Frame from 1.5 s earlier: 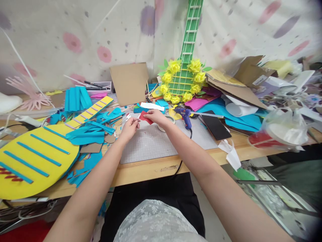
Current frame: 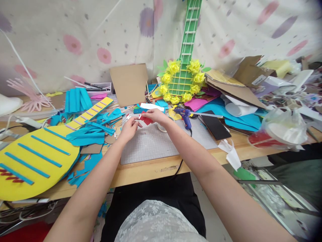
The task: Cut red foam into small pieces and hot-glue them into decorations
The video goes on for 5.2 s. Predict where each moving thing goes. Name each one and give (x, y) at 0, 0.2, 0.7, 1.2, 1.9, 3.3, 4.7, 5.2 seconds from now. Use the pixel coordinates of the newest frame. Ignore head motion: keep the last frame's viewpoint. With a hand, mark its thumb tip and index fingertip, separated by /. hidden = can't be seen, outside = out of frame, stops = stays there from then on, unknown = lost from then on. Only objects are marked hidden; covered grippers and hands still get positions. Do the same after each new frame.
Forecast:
left hand: (140, 122)/(140, 119) (140, 122)/(141, 120) (142, 123)/(141, 120) (141, 118)/(140, 119) (139, 117)/(134, 116) (142, 120)/(138, 116) (143, 121)/(132, 117) (142, 122)/(132, 118)

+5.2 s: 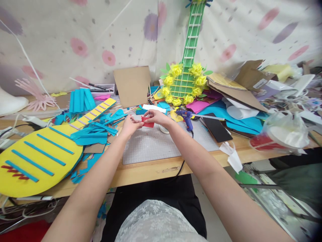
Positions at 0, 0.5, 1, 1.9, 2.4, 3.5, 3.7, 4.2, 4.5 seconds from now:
red foam piece: (148, 122) (143, 120) (134, 118) stops
white-handled scissors: (165, 127) (165, 127) (162, 120) (160, 117) (152, 124) stops
left hand: (145, 123)/(135, 119) (141, 121)/(130, 119) (136, 120)/(128, 122) (134, 118)/(133, 118) (136, 118)/(135, 117) stops
right hand: (145, 122)/(144, 117) (158, 111)/(160, 119) (163, 126)/(166, 123) (159, 124)/(162, 126) (151, 123)/(155, 133) (146, 125)/(154, 132) stops

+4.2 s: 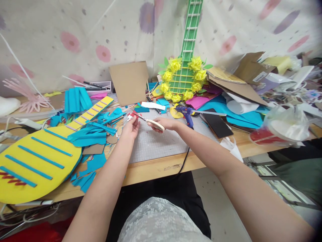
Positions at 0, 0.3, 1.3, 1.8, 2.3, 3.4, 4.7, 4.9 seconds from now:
red foam piece: (135, 116) (133, 117) (138, 118) (141, 118) stops
white-handled scissors: (149, 122) (150, 122) (152, 121) (159, 118) (151, 126) (155, 124) stops
left hand: (136, 116)/(134, 116) (137, 117)/(135, 117) (139, 120)/(137, 119) (139, 121)/(130, 122) (141, 118)/(137, 117) (141, 120)/(136, 118) (143, 123)/(136, 121) (143, 123)/(136, 121)
right hand: (146, 124)/(153, 129) (147, 125)/(155, 129) (148, 121)/(156, 128) (155, 124)/(160, 124) (147, 131)/(151, 133) (151, 128)/(157, 131) (155, 131)/(163, 131) (155, 131)/(163, 132)

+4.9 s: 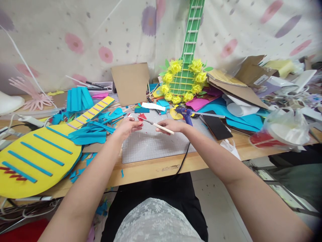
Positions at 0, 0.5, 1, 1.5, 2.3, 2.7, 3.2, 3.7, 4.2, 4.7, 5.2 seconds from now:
white-handled scissors: (156, 125) (160, 122) (162, 121) (171, 123) stops
left hand: (143, 123)/(136, 121) (143, 124)/(135, 121) (144, 123)/(133, 121) (148, 123)/(137, 121) (149, 122)/(138, 121) (147, 120)/(142, 120) (147, 119)/(137, 117) (147, 118)/(138, 116) (148, 118)/(138, 114) (147, 115)/(138, 113) (147, 115)/(138, 113)
right hand: (154, 131)/(162, 132) (157, 127)/(163, 129) (164, 124)/(167, 120) (145, 122)/(146, 114) (147, 121)/(147, 115) (151, 121)/(144, 114) (151, 115)/(151, 108) (151, 118)/(150, 106) (150, 114)/(150, 107) (148, 113)/(152, 107) (146, 113)/(150, 105)

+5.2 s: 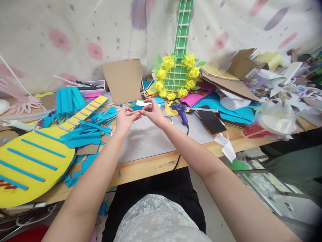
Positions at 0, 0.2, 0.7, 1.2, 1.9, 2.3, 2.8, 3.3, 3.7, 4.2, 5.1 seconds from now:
blue hot glue gun: (181, 110) (181, 110) (181, 110) (181, 110) (181, 110) (181, 110) (181, 110) (181, 110) (180, 110) (181, 105) (146, 113)
left hand: (140, 113)/(132, 111) (140, 113)/(130, 111) (139, 113)/(128, 110) (142, 113)/(133, 110) (138, 112)/(127, 111) (139, 112)/(127, 112) (138, 112)/(131, 112) (135, 114)/(127, 116) (133, 116)/(125, 118) (131, 117)/(126, 120) (129, 117)/(121, 122)
right hand: (139, 111)/(144, 103) (140, 113)/(144, 103) (140, 112)/(145, 103) (144, 113)/(147, 103) (141, 116)/(145, 106) (139, 115)/(144, 106) (140, 115)/(146, 108) (147, 119)/(151, 111) (179, 118)/(186, 119) (177, 109)/(178, 110) (143, 118)/(146, 119)

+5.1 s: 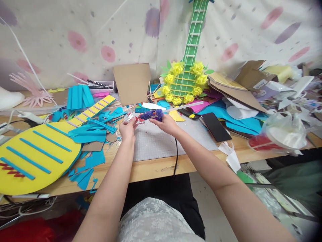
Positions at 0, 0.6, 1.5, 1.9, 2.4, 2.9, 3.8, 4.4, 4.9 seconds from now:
blue hot glue gun: (153, 115) (154, 114) (152, 114) (154, 114) (187, 112) (161, 114) (158, 114) (189, 111) (189, 116)
right hand: (149, 119)/(152, 121) (149, 119)/(152, 120) (148, 118)/(150, 117) (150, 119)/(152, 118) (180, 114)/(182, 117) (155, 118)/(156, 117) (153, 119)/(155, 118) (183, 115)/(185, 117) (184, 119)/(189, 119)

